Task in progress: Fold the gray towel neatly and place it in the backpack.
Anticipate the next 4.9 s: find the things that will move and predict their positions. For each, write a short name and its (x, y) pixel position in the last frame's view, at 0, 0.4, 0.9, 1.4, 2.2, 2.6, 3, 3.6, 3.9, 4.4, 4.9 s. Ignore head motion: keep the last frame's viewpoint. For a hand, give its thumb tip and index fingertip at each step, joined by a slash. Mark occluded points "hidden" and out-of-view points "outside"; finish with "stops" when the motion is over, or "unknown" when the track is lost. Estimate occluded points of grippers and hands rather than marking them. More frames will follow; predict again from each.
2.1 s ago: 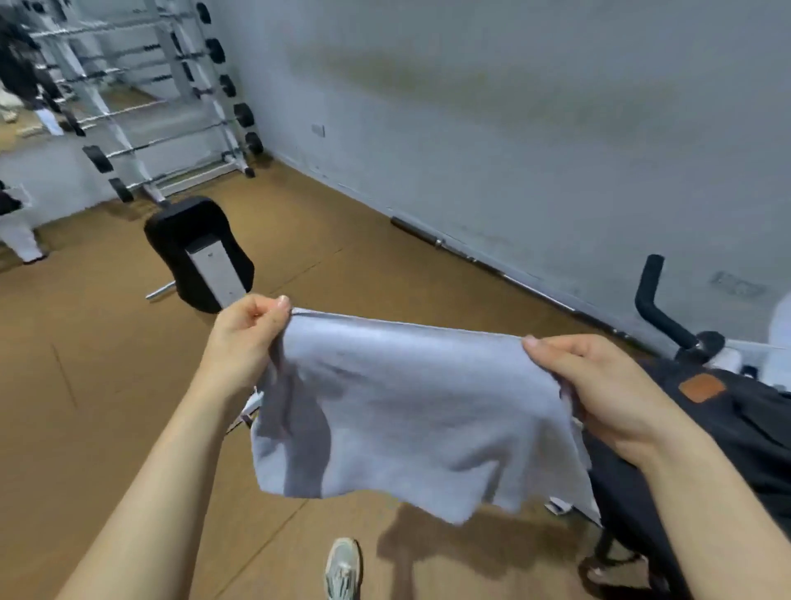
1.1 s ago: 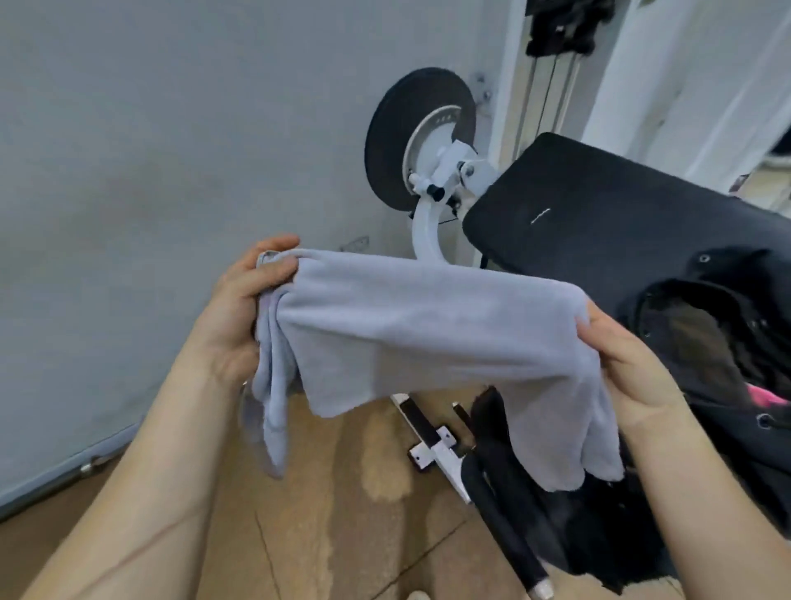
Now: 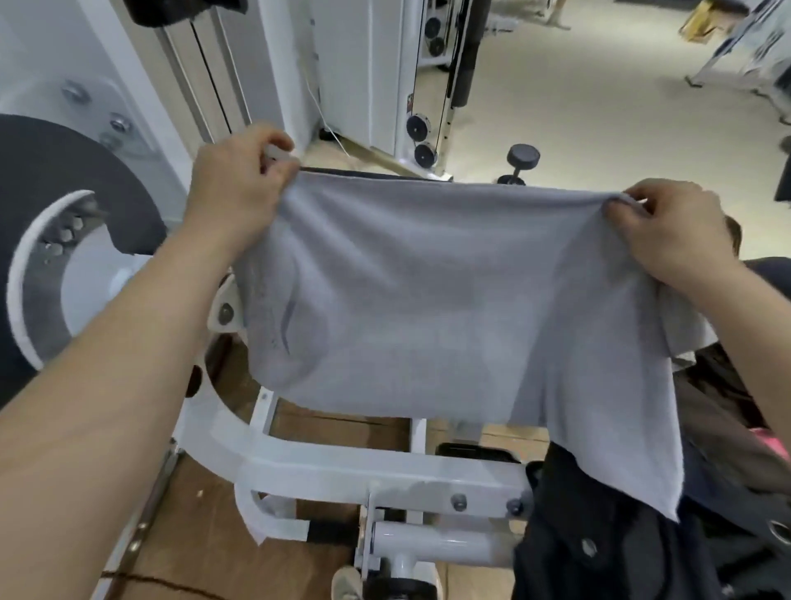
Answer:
gray towel: (457, 303) (463, 312) (494, 301) (487, 299) (502, 298) (423, 313) (384, 320) (378, 308) (375, 309) (460, 295) (466, 300)
left hand: (288, 152)/(288, 144) (382, 297)/(382, 270) (708, 356)/(647, 341) (646, 361)/(648, 349) (590, 345)/(601, 310) (389, 359)/(374, 336) (283, 365)/(300, 361) (311, 243)/(311, 211) (293, 223)/(287, 214) (358, 196)/(365, 189) (336, 172)/(341, 189)
right hand: (616, 198)/(614, 208) (563, 238)/(578, 231) (612, 261)/(595, 239) (631, 225)/(638, 205) (613, 174)/(589, 185) (416, 202)/(425, 205) (317, 200)/(320, 203) (414, 251)/(420, 217) (455, 238)/(462, 223) (547, 202)/(577, 208) (402, 195)/(389, 175)

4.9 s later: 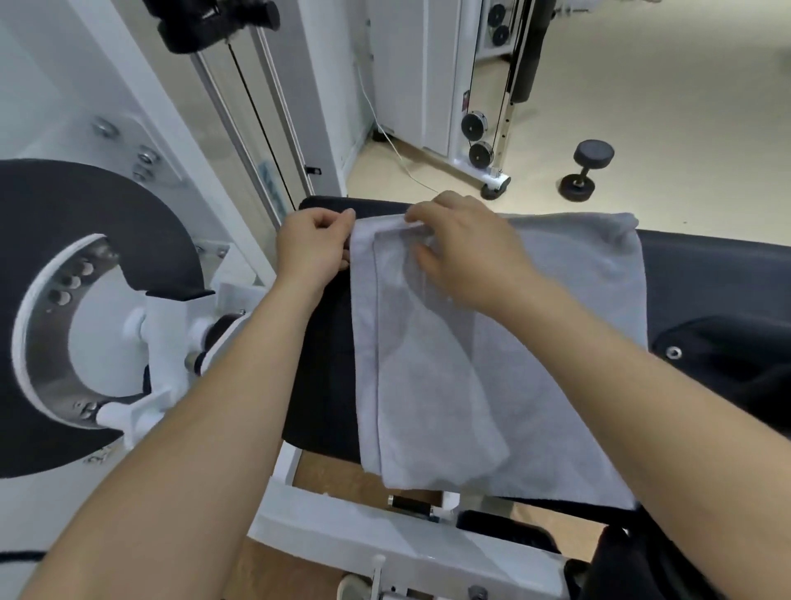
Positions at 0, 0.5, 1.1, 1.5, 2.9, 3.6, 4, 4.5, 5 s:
gray towel: (494, 359) (481, 356) (483, 360) (484, 363) (397, 403) (426, 336) (425, 342) (425, 399) (418, 403)
left hand: (351, 205)/(356, 224) (401, 306)/(384, 289) (364, 397)/(369, 399) (369, 413)/(361, 420) (186, 405)/(198, 416) (312, 192)/(310, 200) (284, 249)/(293, 240) (300, 435)/(284, 415) (288, 403)/(278, 386)
right hand: (420, 236)/(408, 210) (395, 220)/(391, 220) (358, 218)/(367, 218) (357, 214)/(371, 211) (530, 252)/(522, 271) (578, 203)/(566, 206) (607, 247)/(588, 246) (544, 442)/(564, 413) (533, 458)/(551, 446)

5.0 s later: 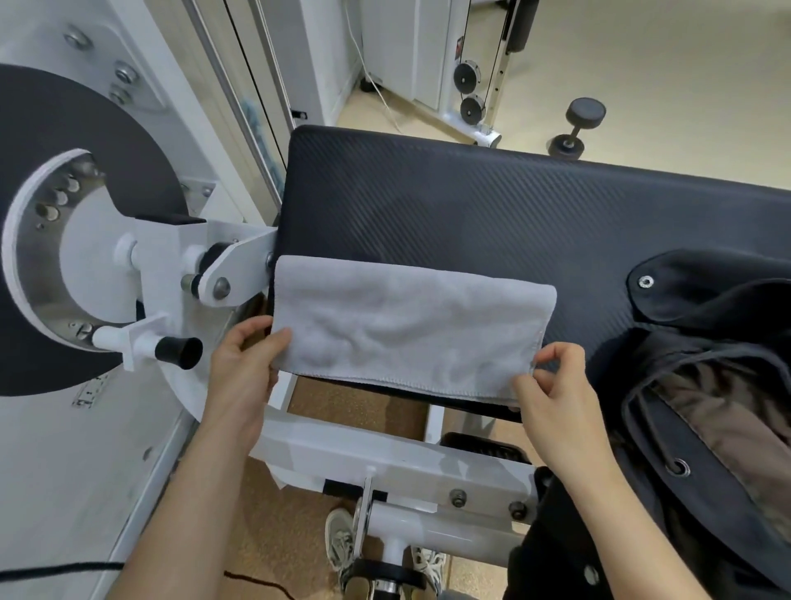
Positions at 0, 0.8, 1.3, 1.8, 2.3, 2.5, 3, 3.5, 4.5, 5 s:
gray towel: (412, 328) (403, 326) (409, 325) (408, 326) (415, 325) (409, 326) (419, 330) (472, 321) (445, 283) (442, 303)
left hand: (286, 329)/(276, 315) (489, 397)/(490, 367) (481, 381)/(485, 363) (492, 386)/(498, 369) (493, 371)/(499, 359) (481, 402)/(505, 389) (351, 281)/(359, 254) (367, 321)/(362, 313) (396, 427)/(411, 360) (406, 423)/(404, 376)
right hand: (517, 375)/(534, 363) (521, 385)/(520, 389) (528, 377)/(512, 367) (535, 392)/(539, 383) (545, 322)/(510, 347) (522, 321)/(522, 301) (529, 303)/(547, 299) (581, 254)/(579, 242) (417, 345)/(433, 285) (465, 407)/(449, 381)

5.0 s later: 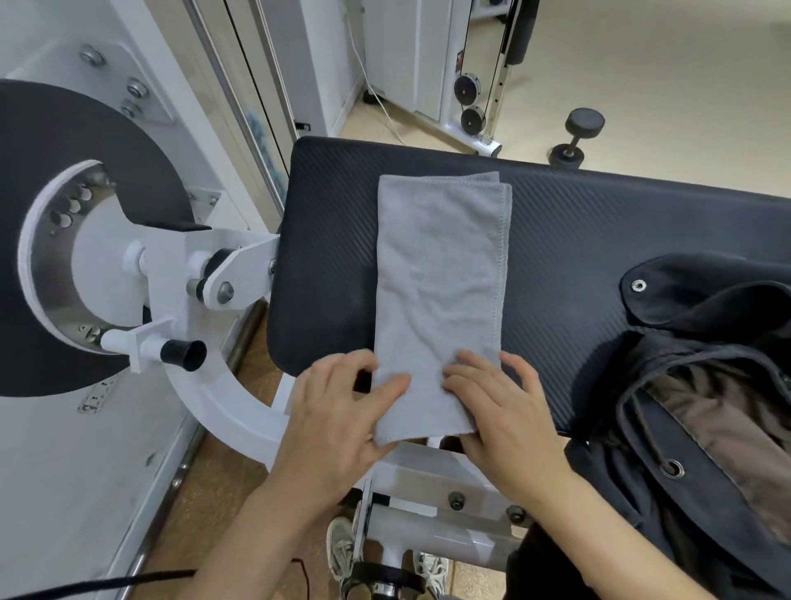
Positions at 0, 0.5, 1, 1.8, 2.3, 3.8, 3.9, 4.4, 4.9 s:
gray towel: (439, 307) (433, 291) (426, 279) (449, 285) (431, 309) (432, 333) (431, 334) (429, 389) outside
left hand: (403, 424)/(401, 377) (399, 284)/(404, 298) (389, 226)/(379, 270) (433, 262)/(406, 218) (396, 279)/(359, 256) (422, 320)/(381, 328) (420, 324)/(381, 330) (423, 406)/(376, 372) outside/(418, 567)
right hand: (461, 408)/(446, 383) (462, 286)/(473, 299) (462, 225)/(477, 228) (433, 258)/(450, 263) (460, 282)/(488, 281) (444, 347)/(466, 306) (439, 352)/(459, 300) (433, 428)/(428, 377) outside

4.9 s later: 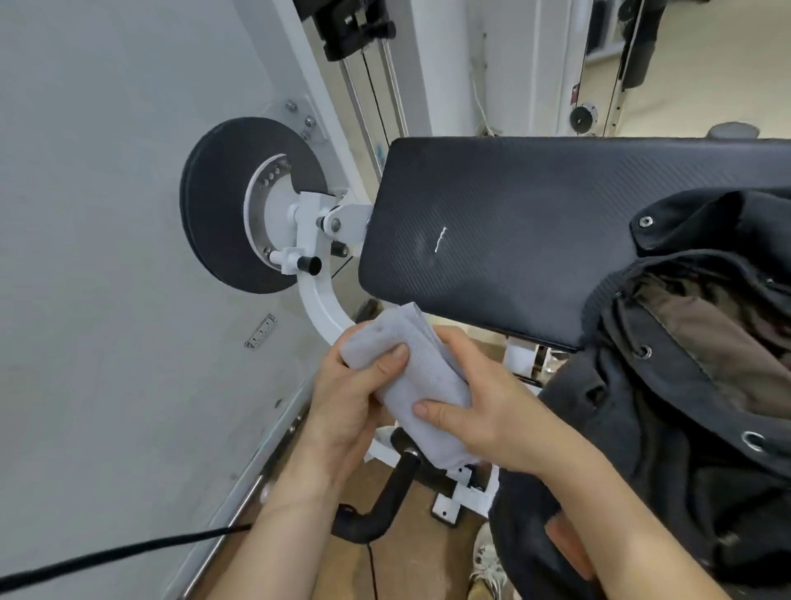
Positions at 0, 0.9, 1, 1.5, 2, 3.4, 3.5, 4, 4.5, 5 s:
gray towel: (418, 381) outside outside (326, 534) (245, 472) outside outside (753, 348) (786, 359) outside
black canvas backpack: (667, 427) (667, 427) (667, 427) (667, 427) (667, 427) (694, 474) (704, 465) (722, 450) (703, 449) (688, 455)
left hand: (411, 344)/(402, 332) outside/(531, 556) outside/(504, 539) (296, 504)/(300, 495) (234, 391)/(271, 376) (670, 348)/(721, 329) (669, 336)/(740, 314) (672, 298)/(732, 261) (764, 246)/outside (769, 270)/(761, 224)
right hand: (410, 403)/(413, 336) outside outside (333, 513)/(346, 502) (268, 467)/(280, 427) outside outside/(781, 310) (783, 357)/(742, 364) outside/(773, 378) outside

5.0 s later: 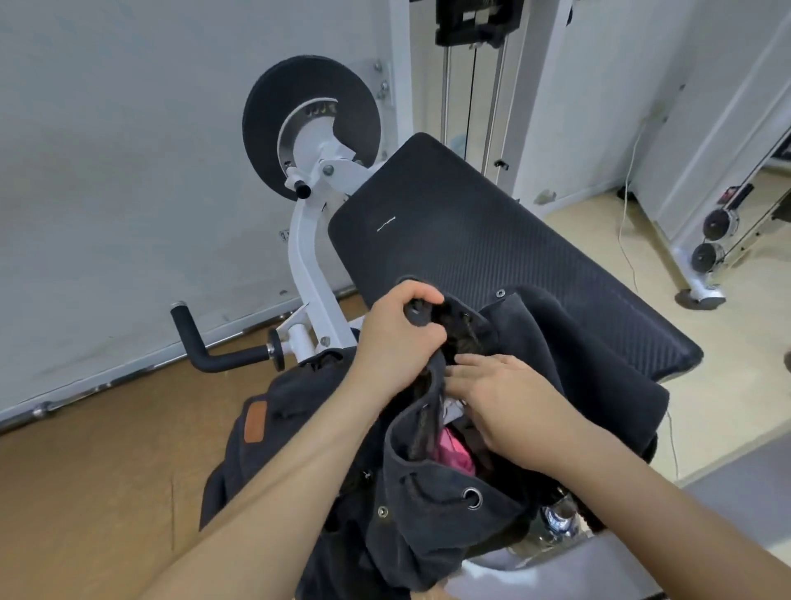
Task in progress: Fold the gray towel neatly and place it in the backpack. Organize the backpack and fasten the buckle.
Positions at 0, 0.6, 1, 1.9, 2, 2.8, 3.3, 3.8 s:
black canvas backpack: (402, 464) (415, 458) (424, 449) (428, 453) (428, 451) (435, 448) (440, 445) (431, 440)
left hand: (436, 336)/(448, 302) (410, 353)/(427, 329) (461, 442)/(484, 423) (230, 353)/(247, 381) (260, 397)/(274, 402) (264, 390)/(277, 407) (260, 444)/(268, 460) (171, 460)/(192, 446)
right hand: (474, 421)/(446, 410) (483, 325)/(491, 284) (481, 390)/(476, 323) (399, 361)/(432, 376) (382, 368)/(424, 389) (396, 396)/(424, 410) (391, 404)/(402, 413) (381, 426)/(415, 434)

